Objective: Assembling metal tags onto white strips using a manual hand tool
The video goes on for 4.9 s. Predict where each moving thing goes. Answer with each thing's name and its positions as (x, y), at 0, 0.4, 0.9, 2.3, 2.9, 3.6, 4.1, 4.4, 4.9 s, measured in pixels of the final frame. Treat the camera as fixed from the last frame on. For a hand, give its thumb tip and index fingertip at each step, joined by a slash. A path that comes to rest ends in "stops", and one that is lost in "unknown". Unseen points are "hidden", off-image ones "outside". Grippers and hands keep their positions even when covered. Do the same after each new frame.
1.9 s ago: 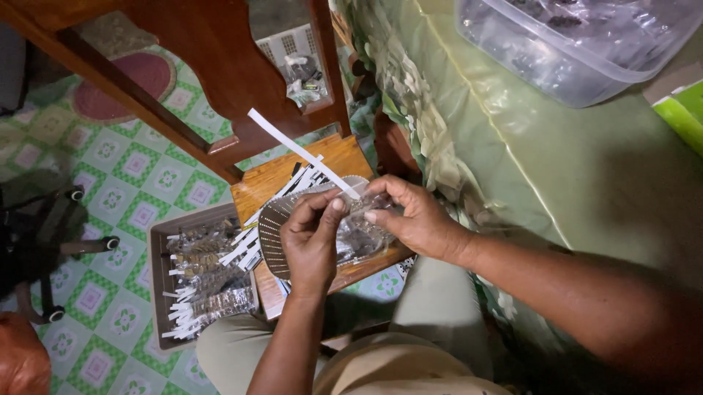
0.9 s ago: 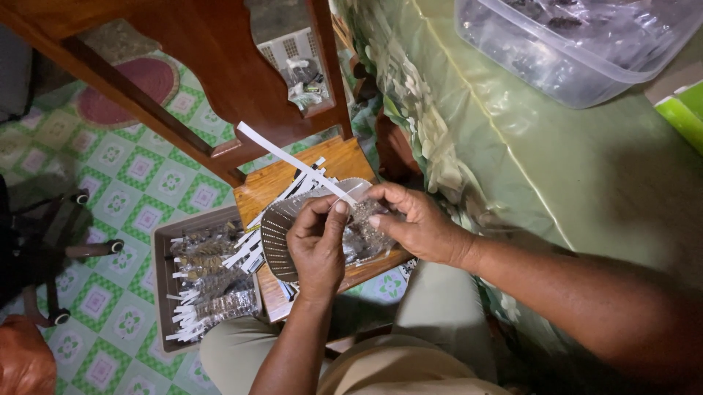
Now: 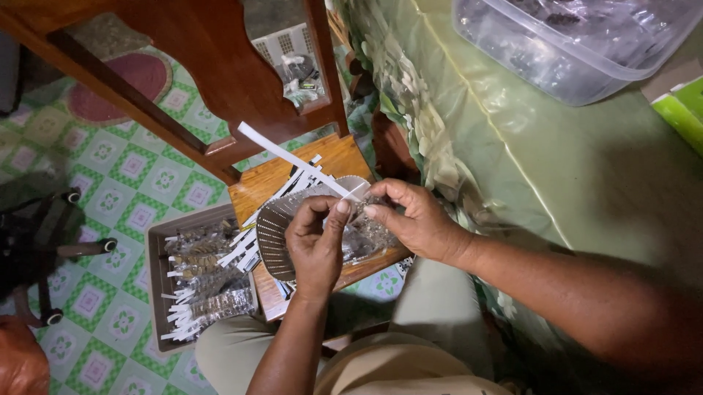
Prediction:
white strip with small clear packets: (332, 184) (331, 188) (333, 189) (336, 192) (339, 197) (330, 209) (329, 212) (326, 220) (323, 225)
metal hand stapler: hidden hidden hidden hidden (222, 266) (286, 215) (284, 220) (299, 223) (306, 223)
left hand: (347, 203)/(346, 202) (350, 202)/(348, 205) (352, 204)/(348, 209) (281, 282)/(282, 286) (220, 254)/(217, 258) (301, 227)/(300, 208) (309, 234)/(304, 214) (324, 229)/(315, 212) (326, 232)/(320, 217)
right hand: (366, 207)/(363, 193) (364, 208)/(363, 196) (365, 209)/(366, 201) (367, 213)/(365, 204) (371, 218)/(369, 209) (364, 220)/(363, 216) (366, 222)/(366, 215) (361, 226)/(362, 220) (358, 232)/(359, 226)

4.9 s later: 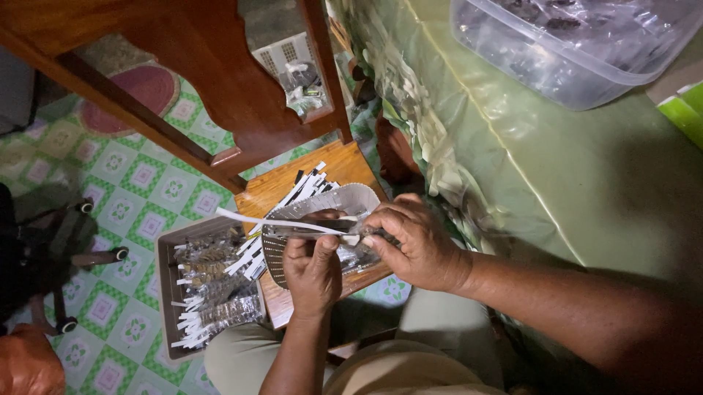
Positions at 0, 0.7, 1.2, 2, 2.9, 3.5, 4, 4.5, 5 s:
white strip with small clear packets: (330, 230) (334, 237) (326, 233) (358, 200) (362, 192) (365, 191) (365, 196) (363, 193) (365, 189)
metal hand stapler: (312, 228) (317, 235) (308, 234) (210, 264) hidden hidden hidden hidden hidden
left hand: (332, 237)/(326, 222) (341, 240)/(340, 234) (331, 237)/(332, 231) (225, 249)/(219, 256) (255, 276)/(252, 281) (358, 236)/(357, 231) (367, 231)/(364, 225) (360, 236)/(357, 220) (335, 220)/(338, 219)
right hand: (364, 236)/(364, 231) (360, 247)/(360, 227) (361, 246)/(358, 222) (375, 222)/(372, 205) (377, 214)/(376, 198) (377, 211)/(374, 196) (376, 211)/(375, 197) (377, 212)/(374, 196) (377, 206)/(374, 189)

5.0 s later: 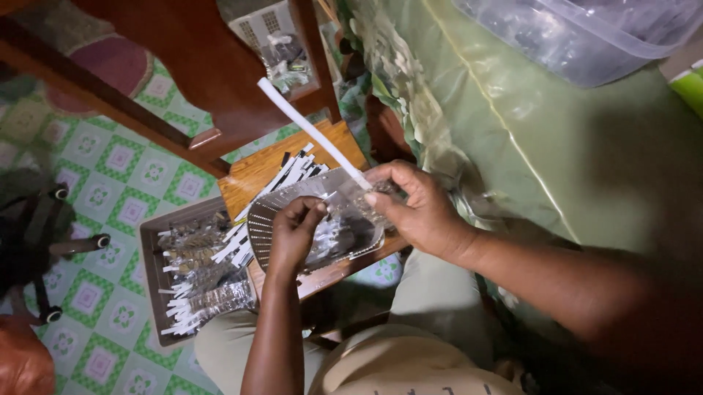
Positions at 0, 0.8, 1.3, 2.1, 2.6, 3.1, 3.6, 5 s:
white strip with small clear packets: (356, 176) (337, 182) (330, 184) (333, 185) (334, 185) (343, 186) (344, 189) (324, 205)
small clear filled packet: (338, 211) (359, 209) (359, 210) (362, 215) (361, 217) (350, 211) (352, 214) (369, 214)
left hand: (325, 207)/(327, 206) (340, 197)/(336, 194) (342, 196)/(340, 200) (342, 196)/(338, 208) (344, 200)/(342, 203) (203, 214)/(205, 218) (286, 281)/(274, 283) (325, 220)/(310, 205)
right hand: (369, 194)/(365, 176) (360, 209)/(355, 185) (357, 214)/(354, 193) (358, 209)/(357, 197) (358, 204)/(357, 196) (359, 202)/(358, 199) (361, 204)/(359, 198) (357, 216)/(358, 215)

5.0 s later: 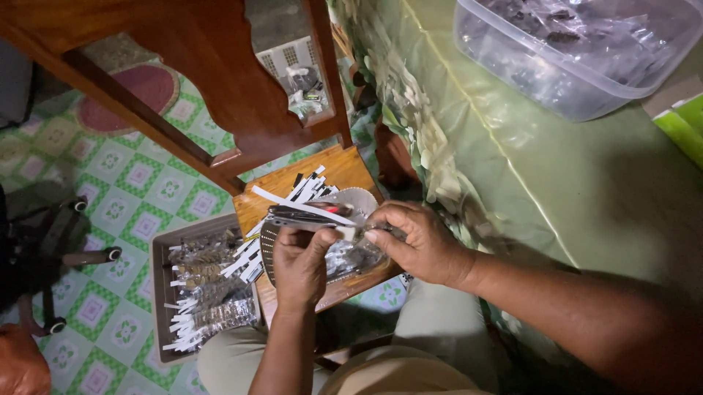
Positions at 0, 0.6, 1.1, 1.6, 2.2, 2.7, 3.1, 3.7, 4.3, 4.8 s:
white strip with small clear packets: (338, 218) (334, 221) (342, 228) (339, 225) (360, 213) (389, 172) (396, 169) (383, 179) (377, 185) (359, 209)
metal hand stapler: (310, 221) (312, 223) (320, 229) (318, 231) (226, 244) hidden hidden hidden hidden hidden
small clear filled packet: (379, 228) (380, 229) (382, 232) (380, 231) (372, 227) (393, 201) (399, 205) (389, 210) (383, 222) (371, 247)
left hand: (339, 232)/(325, 218) (338, 233)/(325, 229) (346, 238)/(334, 234) (344, 236)/(332, 229) (243, 245)/(230, 242) (246, 265)/(250, 270) (282, 266)/(268, 260) (289, 282)/(283, 272) (319, 263)/(301, 233) (371, 270)/(342, 234)
right hand: (368, 230)/(369, 228) (367, 230)/(369, 230) (365, 244)/(363, 223) (364, 248)/(361, 223) (370, 231)/(366, 209) (389, 187)/(393, 172) (400, 189)/(403, 172) (389, 195)/(390, 177) (379, 199)/(379, 179) (361, 235)/(352, 211)

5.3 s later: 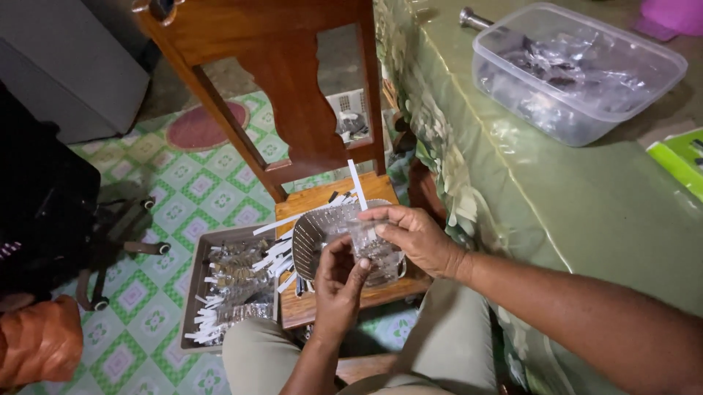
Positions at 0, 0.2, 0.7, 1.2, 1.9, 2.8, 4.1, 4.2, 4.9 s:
white strip with small clear packets: (365, 210) (366, 226) (356, 237) (349, 248) (368, 246) (353, 253) (353, 266) (354, 266) (366, 255)
left hand: (367, 262)/(358, 239) (369, 263)/(350, 236) (353, 244)/(345, 241) (338, 241)/(332, 240) (355, 275)/(354, 253) (332, 255)/(336, 245) (335, 261)/(333, 251) (336, 260)/(333, 250) (359, 289)/(338, 250)
right hand: (375, 230)/(358, 217) (373, 230)/(356, 221) (368, 238)/(349, 205) (362, 263)/(353, 251) (371, 233)/(370, 233) (362, 260)/(354, 253) (364, 288)/(346, 244) (369, 282)/(346, 238) (368, 240)/(363, 232)

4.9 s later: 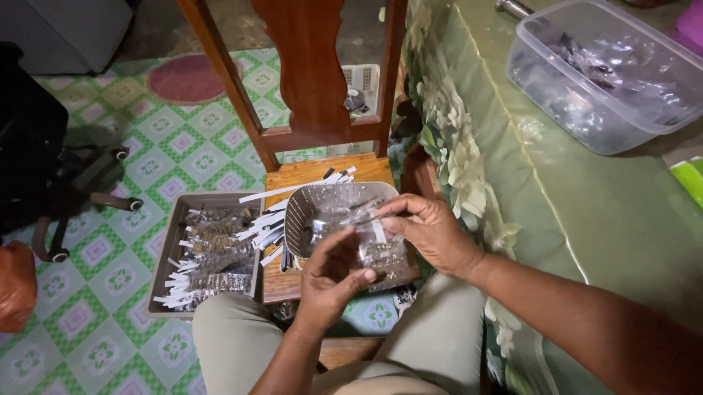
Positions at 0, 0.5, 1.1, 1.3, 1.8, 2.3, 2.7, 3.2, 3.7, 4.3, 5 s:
white strip with small clear packets: (380, 239) (372, 243) (371, 246) (369, 240) (381, 223) (385, 217) (420, 169) (429, 164) (422, 168) (418, 168) (414, 172)
left hand: (371, 275)/(353, 231) (355, 253)/(356, 241) (349, 249)/(350, 238) (360, 253)/(355, 243) (394, 303)/(396, 296) (385, 285)/(390, 278) (332, 229)/(333, 215) (345, 219)/(344, 213) (332, 221)/(323, 220) (343, 220)/(338, 218) (357, 243)/(357, 236)
right hand: (383, 224)/(377, 214) (382, 252)/(363, 214) (375, 265)/(358, 221) (382, 256)/(367, 187) (393, 222)/(388, 185) (392, 217)/(390, 211) (423, 171)/(424, 166) (433, 164)/(434, 161) (426, 167)/(426, 164) (423, 166)/(424, 164) (417, 171)/(417, 169)

